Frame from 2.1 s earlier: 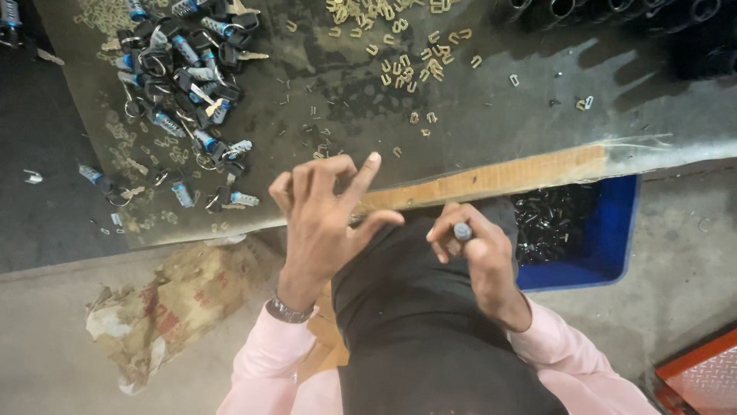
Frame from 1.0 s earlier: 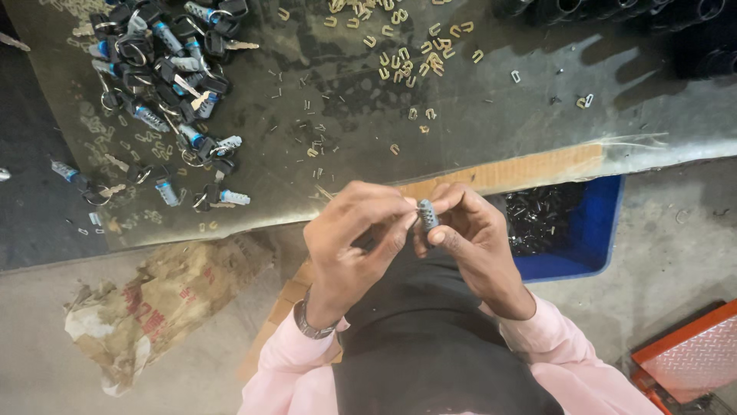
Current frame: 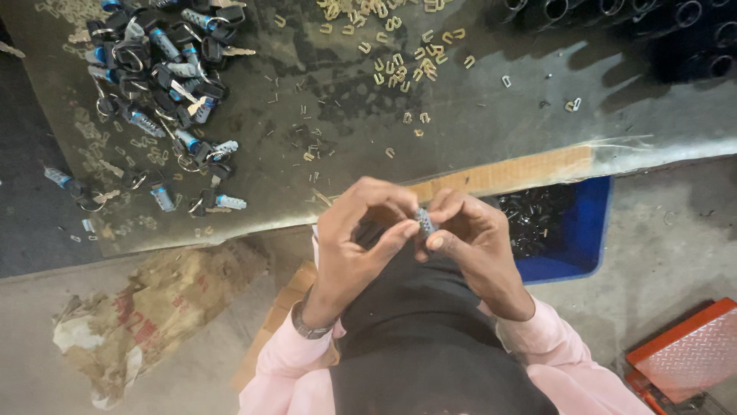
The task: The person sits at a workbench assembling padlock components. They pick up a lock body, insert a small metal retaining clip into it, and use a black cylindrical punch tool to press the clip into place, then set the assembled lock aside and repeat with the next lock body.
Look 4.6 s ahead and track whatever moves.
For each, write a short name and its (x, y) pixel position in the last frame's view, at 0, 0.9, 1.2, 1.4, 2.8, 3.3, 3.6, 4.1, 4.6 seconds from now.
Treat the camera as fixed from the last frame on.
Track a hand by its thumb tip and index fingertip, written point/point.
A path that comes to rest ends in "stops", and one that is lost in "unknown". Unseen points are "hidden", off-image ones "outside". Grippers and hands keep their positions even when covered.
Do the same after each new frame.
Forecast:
silver-blue lock cylinder with keys: (425, 221) (382, 204) (391, 213) (387, 200) (442, 241) hidden hidden hidden hidden
black tubular lock housing: hidden (500, 29) (502, 179) (490, 204) (460, 237) hidden hidden hidden hidden
silver-blue lock cylinder with keys: (222, 151) (222, 151) (222, 151) (222, 151) (222, 151) (222, 151) (205, 148) (393, 219) (494, 213)
left hand: (413, 223)/(410, 203) (367, 216)/(390, 190) (377, 219)/(394, 199) (376, 218)/(393, 222) (432, 259)/(434, 256) (229, 190)/(217, 170) (214, 150)/(201, 137) (389, 237)/(361, 197) (384, 224)/(377, 219)
right hand: (428, 237)/(433, 225) (505, 48)/(528, 12) (534, 195)/(524, 159) (512, 216)/(474, 185) (448, 214)/(457, 236) (575, 215)/(577, 202) (466, 272)/(451, 239) (395, 226)/(386, 202) (501, 227)/(470, 219)

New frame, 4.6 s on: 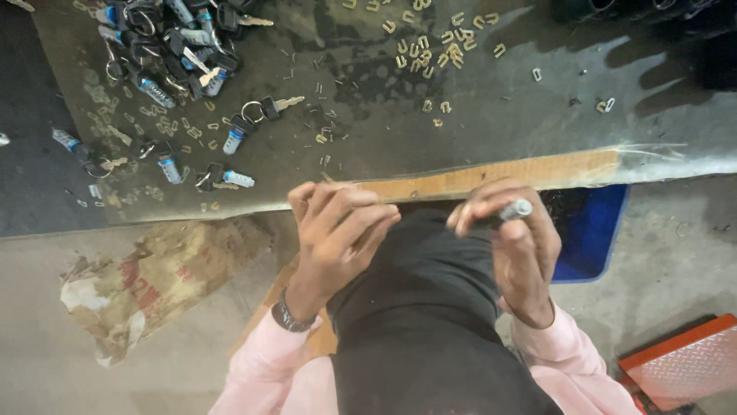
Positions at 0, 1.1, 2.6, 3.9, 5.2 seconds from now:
silver-blue lock cylinder with keys: (510, 212) (434, 209) (379, 235) (460, 249) hidden
silver-blue lock cylinder with keys: (236, 136) (236, 136) (236, 136) (236, 136) (252, 135)
left hand: (393, 214)/(387, 209) (408, 207)/(406, 196) (393, 249)/(389, 219) (437, 262)/(442, 256) (271, 119)/(257, 108)
right hand: (516, 228)/(483, 217) (440, 218)/(440, 207) (596, 30)/outside (494, 222)/(488, 233) (533, 245)/(509, 237)

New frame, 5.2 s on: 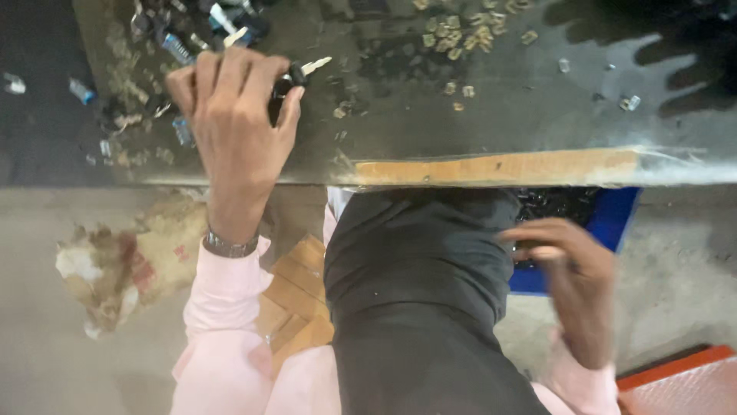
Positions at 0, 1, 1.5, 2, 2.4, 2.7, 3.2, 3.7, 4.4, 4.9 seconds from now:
silver-blue lock cylinder with keys: (274, 95) (502, 202) (497, 211) (474, 204) (472, 207) (469, 258) (445, 217) (464, 239) (479, 232) hidden
black tubular lock housing: hidden hidden hidden hidden hidden hidden outside (595, 229) (494, 238) (581, 247)
left hand: (292, 89)/(280, 74) (418, 207)/(415, 199) (452, 206)/(453, 193) (460, 199)/(461, 186) (462, 204)/(463, 179) (473, 264)/(485, 235) (463, 231)/(464, 207) (449, 224)/(462, 231) (462, 245)/(473, 237) (338, 108)/(337, 83)
right hand: (542, 242)/(517, 234) (507, 217)/(485, 188) (508, 218)/(485, 206) (477, 218)/(483, 204) (465, 221)/(481, 211) (475, 270)/(499, 247) outside (622, 246)/(615, 221) (514, 206)/(512, 222) (616, 247)/(620, 242)

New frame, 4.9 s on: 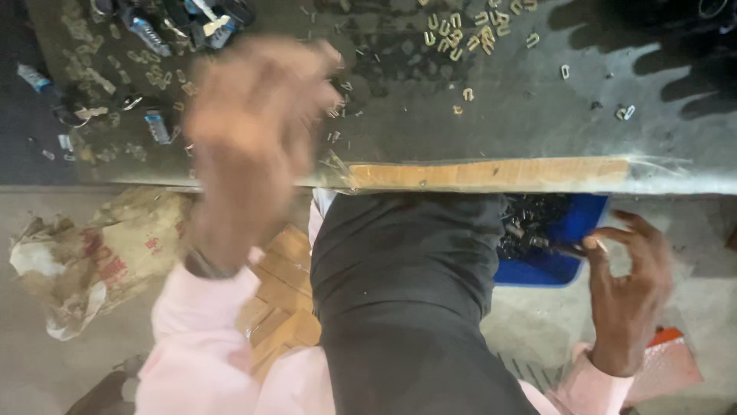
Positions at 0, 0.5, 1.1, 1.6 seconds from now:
silver-blue lock cylinder with keys: hidden (180, 11) (402, 187) (539, 215)
left hand: (329, 108)/(329, 82) (225, 53)/(204, 36) (371, 180)/(362, 162) (457, 197)/(454, 127)
right hand: (598, 248)/(602, 244) (464, 228)/(468, 214) (398, 206)/(428, 158) (543, 224)/(508, 214)

